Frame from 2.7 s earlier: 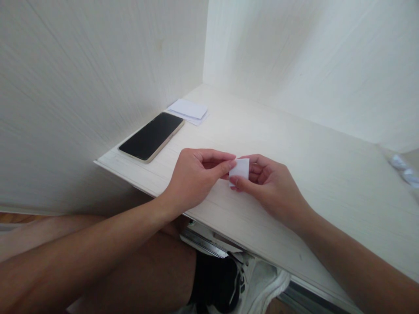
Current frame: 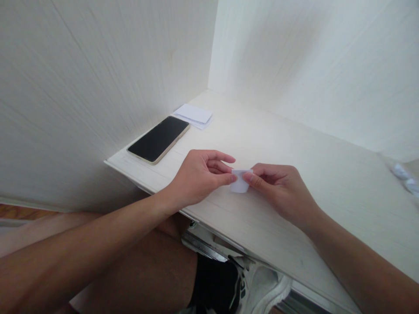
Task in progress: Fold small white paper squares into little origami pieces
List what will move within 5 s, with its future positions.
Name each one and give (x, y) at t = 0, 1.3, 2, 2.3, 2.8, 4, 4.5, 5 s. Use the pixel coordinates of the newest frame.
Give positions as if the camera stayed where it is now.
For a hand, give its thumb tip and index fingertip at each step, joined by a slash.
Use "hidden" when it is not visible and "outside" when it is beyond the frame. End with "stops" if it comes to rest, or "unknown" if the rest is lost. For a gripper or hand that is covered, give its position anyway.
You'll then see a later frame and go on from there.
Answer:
small folded white paper: (240, 181) (240, 179) (241, 177) (240, 174) (239, 172) (241, 179) (242, 183) (242, 185)
left hand: (240, 178)/(236, 162) (238, 175)/(235, 159) (237, 173)/(232, 156) (237, 173)/(231, 154) (236, 173)/(229, 152) (244, 164)/(244, 168) (246, 170)/(245, 172) (246, 178)/(244, 167)
right hand: (239, 171)/(245, 189) (238, 177)/(250, 194) (236, 181)/(246, 194) (236, 179)/(245, 192) (237, 182)/(248, 193) (242, 179)/(244, 185) (242, 182)/(243, 187) (244, 180)/(243, 178)

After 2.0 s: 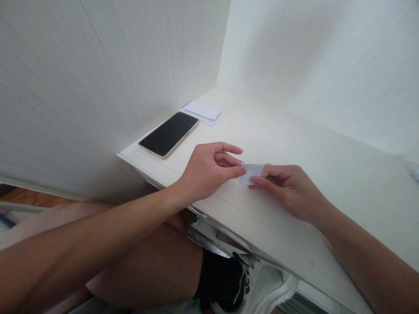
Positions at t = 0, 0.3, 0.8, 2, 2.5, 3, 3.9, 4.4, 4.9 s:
small folded white paper: (252, 174) (250, 172) (250, 170) (253, 176) (254, 180) (253, 182) (232, 186) (231, 183) (233, 187)
left hand: (248, 171)/(243, 153) (247, 170)/(242, 151) (247, 170)/(239, 149) (258, 161)/(256, 166) (259, 167)/(258, 169) (258, 175)/(255, 165) (231, 175)/(229, 167) (229, 173)/(230, 159) (220, 184)/(235, 182)
right hand: (247, 178)/(256, 193) (247, 176)/(255, 190) (248, 180)/(258, 191) (253, 177)/(255, 183) (253, 179)/(254, 184) (256, 178)/(254, 176) (239, 190)/(235, 182) (236, 190)/(234, 182) (235, 189)/(233, 183)

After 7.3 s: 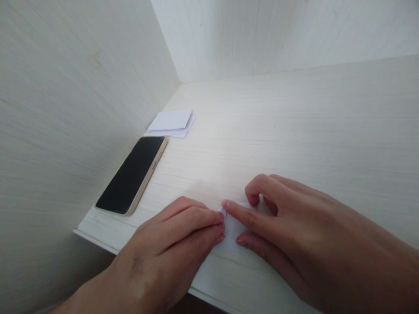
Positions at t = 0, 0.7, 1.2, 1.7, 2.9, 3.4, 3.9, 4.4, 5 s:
small folded white paper: (230, 229) (230, 230) (230, 230) (230, 232) (229, 229) (238, 236) (237, 242) (226, 237) (227, 233)
right hand: (243, 221)/(231, 219) (242, 223)/(227, 217) (242, 223)/(228, 220) (242, 223)/(233, 222) (238, 232)/(230, 205) (250, 210)/(241, 190) (246, 215)/(242, 198) (251, 254)/(230, 253) (256, 249)/(229, 238)

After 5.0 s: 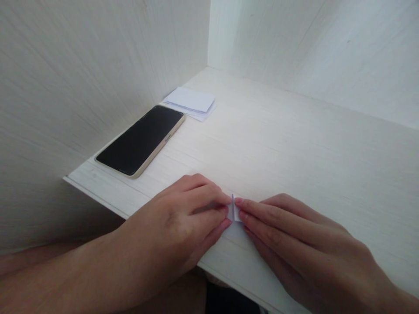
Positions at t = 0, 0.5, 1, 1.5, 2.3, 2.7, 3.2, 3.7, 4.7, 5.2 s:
small folded white paper: (234, 215) (236, 215) (235, 218) (236, 216) (238, 221) (239, 222) (238, 220) (243, 223) (305, 278) hidden
left hand: (234, 218)/(233, 221) (222, 217)/(242, 217) (217, 222)/(240, 221) (227, 235)/(236, 224) (226, 239)/(239, 220) (229, 244)/(241, 223) (241, 255)/(239, 220) (236, 263)/(235, 220) outside/(289, 267) unknown
right hand: (258, 232)/(235, 219) (261, 226)/(226, 223) (259, 228)/(231, 218) (256, 228)/(230, 215) (258, 239)/(234, 218) (247, 240)/(236, 227) (270, 262)/(242, 229) (276, 294)/(255, 256) unknown

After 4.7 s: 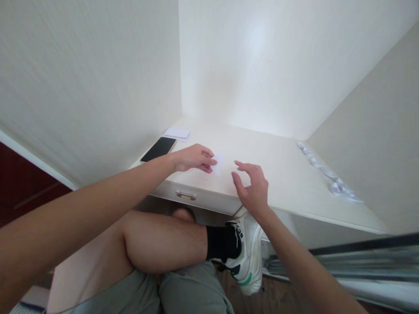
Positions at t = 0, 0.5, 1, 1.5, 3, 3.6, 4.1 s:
small folded white paper: (217, 162) (203, 217) (210, 237) (234, 241) (228, 246) (224, 232) (214, 219)
left hand: (221, 166)/(216, 164) (207, 223)/(205, 218) (213, 242)/(208, 238) (231, 245)/(229, 242) (227, 251)/(226, 248) (228, 237)/(225, 232) (217, 227)/(213, 221)
right hand: (232, 175)/(232, 170) (214, 224)/(206, 216) (222, 243)/(215, 234) (241, 242)/(243, 243) (242, 246)/(240, 249) (242, 232)/(233, 233) (225, 230)/(218, 226)

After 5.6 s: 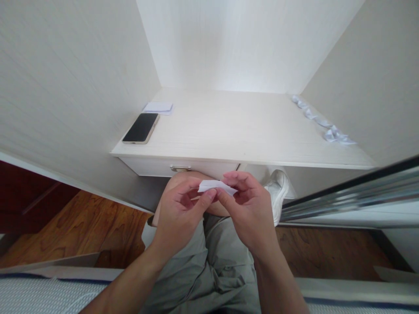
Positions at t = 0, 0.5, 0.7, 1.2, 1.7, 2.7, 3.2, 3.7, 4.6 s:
small folded white paper: (217, 187) (217, 189) (216, 188) (224, 191) (203, 189) hidden hidden (222, 233) (213, 181)
left hand: (218, 190)/(219, 184) (216, 187)/(217, 192) (216, 189)/(216, 193) (199, 187)/(193, 171) (201, 185)/(194, 169) unknown
right hand: (215, 187)/(223, 175) (216, 189)/(223, 186) (217, 190)/(223, 188) (228, 192)/(234, 185) (229, 193)/(233, 185) unknown

